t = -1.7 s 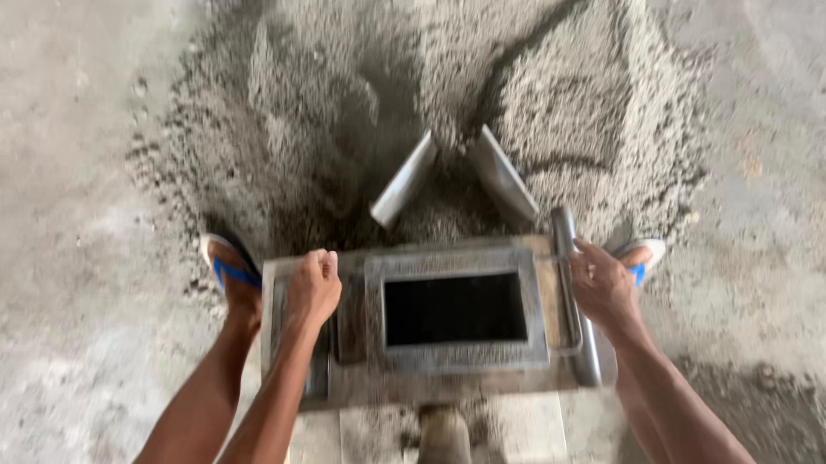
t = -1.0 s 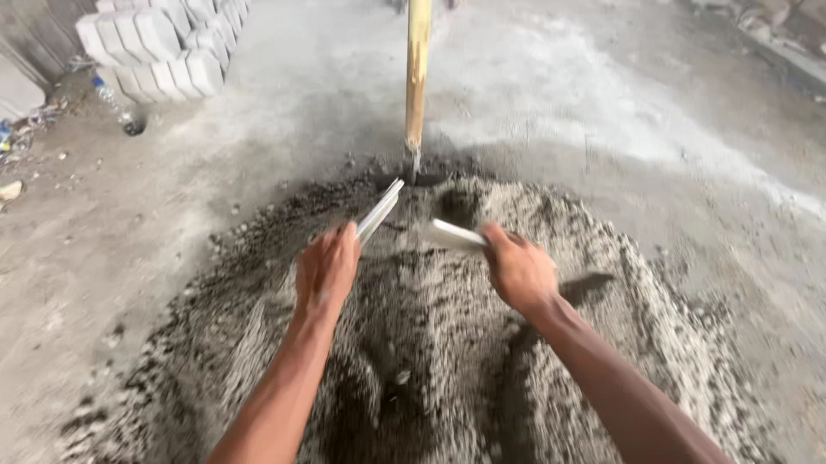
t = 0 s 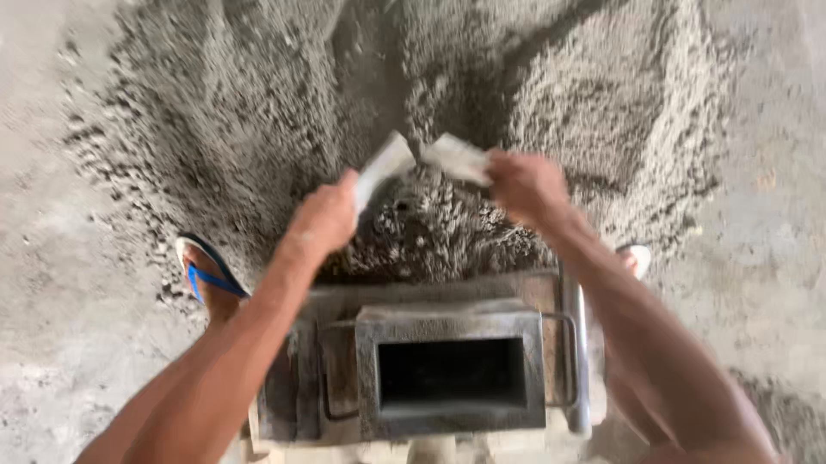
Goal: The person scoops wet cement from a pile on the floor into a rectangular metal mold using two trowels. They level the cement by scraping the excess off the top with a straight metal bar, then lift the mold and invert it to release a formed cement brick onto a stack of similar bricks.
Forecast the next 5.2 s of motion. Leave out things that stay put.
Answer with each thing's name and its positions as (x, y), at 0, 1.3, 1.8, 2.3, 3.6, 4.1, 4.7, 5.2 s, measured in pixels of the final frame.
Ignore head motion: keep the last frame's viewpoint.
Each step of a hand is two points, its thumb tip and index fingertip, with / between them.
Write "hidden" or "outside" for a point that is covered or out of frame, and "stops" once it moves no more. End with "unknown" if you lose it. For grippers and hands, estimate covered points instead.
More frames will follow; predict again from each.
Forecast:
narrow metal trowel blade: (382, 170) (381, 277) (425, 309) (467, 387) (386, 334) (416, 376) (479, 402) (346, 214)
narrow metal trowel blade: (458, 160) (568, 258) (538, 301) (472, 453) (424, 391) (490, 392) (458, 443) (436, 259)
left hand: (354, 219)/(356, 193) (376, 319)/(380, 294) (394, 333)/(389, 313) (423, 391)/(425, 383) (377, 388)/(364, 354) (425, 432)/(406, 398) (422, 396)/(453, 370) (335, 246)/(334, 223)
right hand: (494, 184)/(500, 200) (552, 270)/(533, 295) (554, 336)/(552, 332) (523, 437)/(520, 439) (474, 379)/(450, 373) (507, 434)/(503, 393) (511, 432)/(497, 417) (473, 256)/(471, 261)

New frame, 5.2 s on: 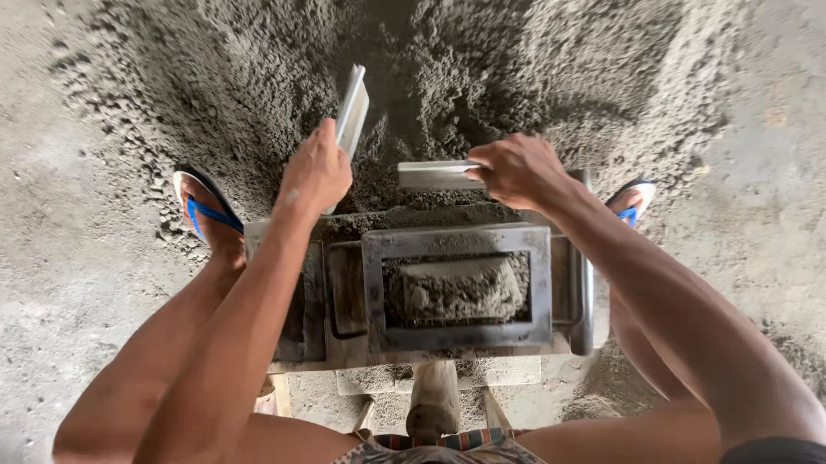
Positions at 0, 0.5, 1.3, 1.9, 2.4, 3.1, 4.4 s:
narrow metal trowel blade: (350, 122) (328, 122) (399, 254) (465, 301) (313, 267) (405, 129) (405, 129)
narrow metal trowel blade: (441, 175) (442, 189) (497, 248) (463, 342) (601, 298) (493, 113) (493, 113)
left hand: (338, 161)/(336, 140) (314, 149)/(310, 124) (399, 331)/(386, 292) (410, 320)/(447, 293) (320, 298)/(322, 309) (338, 170)/(338, 181) (273, 393)/(246, 386)
right hand: (479, 176)/(477, 182) (457, 185)/(460, 186) (550, 288)/(536, 266) (519, 329)/(501, 322) (601, 318)/(592, 341) (568, 189)/(568, 179) (212, 438)/(203, 415)

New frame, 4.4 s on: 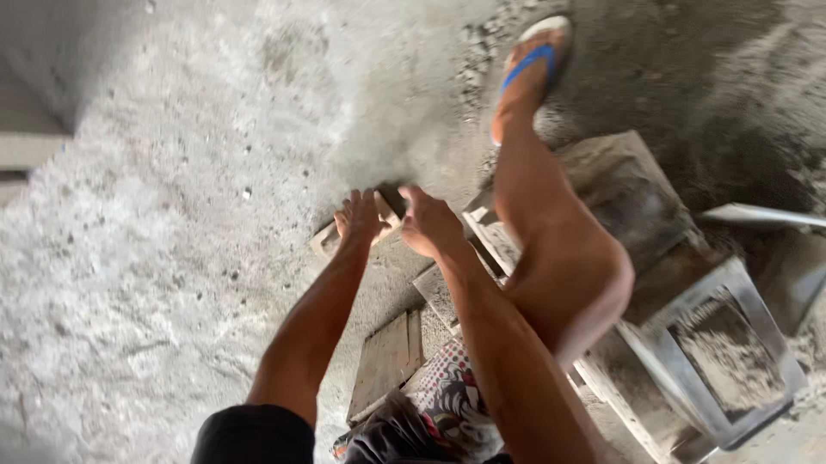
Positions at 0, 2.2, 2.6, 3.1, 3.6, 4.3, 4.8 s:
round metal bar: hidden outside outside outside (734, 439) (790, 441) (716, 433)
wooden press block: (355, 227) (789, 411) (726, 364) (731, 359) (734, 366) (721, 357) (723, 362)
left hand: (390, 233)/(373, 202) (754, 430)/(825, 397) (669, 354)/(737, 312) (666, 348)/(734, 306) (672, 360)/(734, 310) (661, 354)/(723, 307) (661, 352)/(728, 309)
right hand: (406, 226)/(404, 200) outside outside outside (803, 443)/(745, 429) outside/(767, 440) (778, 430)/(719, 429)

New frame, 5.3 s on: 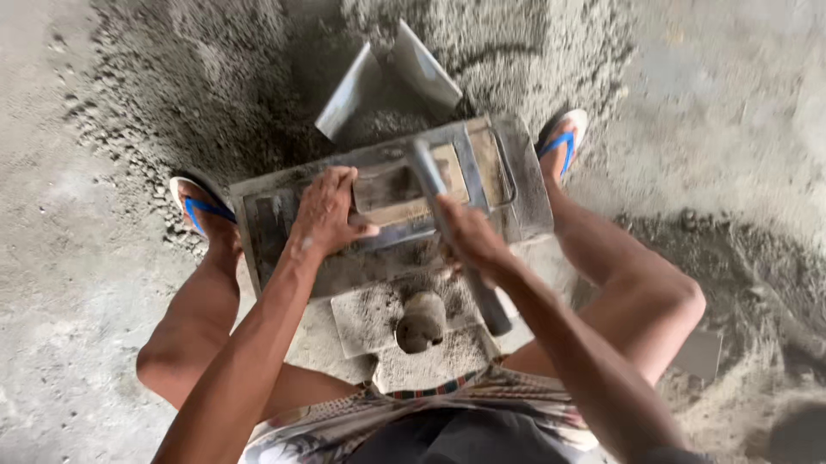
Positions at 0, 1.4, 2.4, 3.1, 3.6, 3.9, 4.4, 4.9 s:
round metal bar: (458, 235) (478, 176) stops
wooden press block: (407, 184) (120, 362) hidden hidden hidden hidden hidden hidden
wide metal scraper plate: (698, 354) hidden hidden hidden hidden (664, 400) (601, 384) (697, 387)
left hand: (379, 244)/(356, 183) (169, 345)/(136, 331) (359, 192)/(342, 164) (501, 206)/(480, 169) (741, 356)/(748, 329) (732, 386)/(721, 364) (745, 387)/(726, 367) (793, 358)/(781, 333)
right hand: (438, 208)/(439, 253) (155, 341)/(127, 319) (412, 228)/(412, 204) (596, 236)/(591, 207) (667, 356)/(683, 361) (708, 440)/(701, 440) (630, 385)/(623, 394) (715, 409)/(721, 417)

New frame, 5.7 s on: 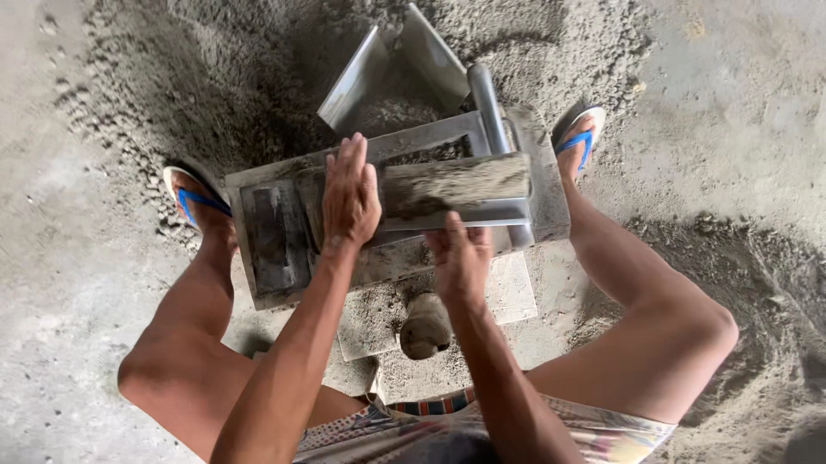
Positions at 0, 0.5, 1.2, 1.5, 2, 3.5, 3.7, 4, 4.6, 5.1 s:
wide metal scraper plate: (454, 193) (550, 106) (468, 172) (496, 142) (431, 126) (493, 134) (470, 113) (475, 156) (355, 202) (491, 158)
left hand: (369, 169)/(365, 140) (294, 181)/(295, 144) (369, 178)/(363, 147) (371, 177)/(365, 145) (357, 173)/(357, 141) (362, 180)/(356, 145) (359, 179)/(356, 146) (344, 184)/(341, 149) (248, 204)/(240, 164) (362, 177)/(359, 135)
right hand: (463, 221)/(472, 212) (551, 124)/(572, 98) (472, 175)/(512, 129) (506, 145)/(525, 127) (442, 120)/(445, 105) (506, 141)/(528, 117) (481, 121)/(491, 98) (477, 166)/(507, 150) (367, 208)/(392, 174) (500, 164)/(537, 135)

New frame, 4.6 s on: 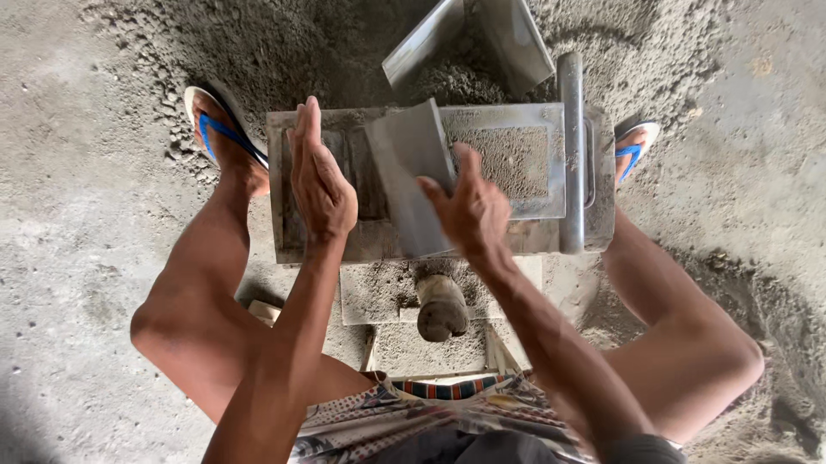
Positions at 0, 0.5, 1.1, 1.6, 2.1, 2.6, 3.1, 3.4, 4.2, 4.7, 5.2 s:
round metal bar: (572, 152) (572, 152) (572, 152) (572, 152) (572, 152) (572, 152) (572, 152) (568, 163) (557, 173) (609, 159) (529, 179)
wide metal scraper plate: (416, 178) (568, 163) (771, 390) (719, 400) stops
dark metal lid plate with handle: (292, 193) (292, 193) (292, 193) (292, 193) (292, 193) (292, 193) (326, 179) (473, 170) (479, 169) (482, 163) (447, 176)
left hand: (316, 158)/(314, 111) (455, 158)/(456, 110) (794, 378)/(794, 368) (703, 256)/(702, 246) (410, 197)/(412, 208) (331, 180)/(288, 193) (351, 177)/(316, 172) (494, 197)/(473, 156) (504, 196)/(493, 153) (527, 188)/(504, 135) (452, 222)/(437, 148)
right hand: (426, 186)/(460, 157) (582, 173)/(623, 150) (797, 410)/(811, 399) (793, 270)/(803, 238) (422, 193)/(457, 111) (530, 156)/(530, 166) (607, 189)/(605, 192) (597, 188)/(585, 194) (577, 213)/(578, 207) (605, 143)/(599, 151) (514, 171)/(509, 188)

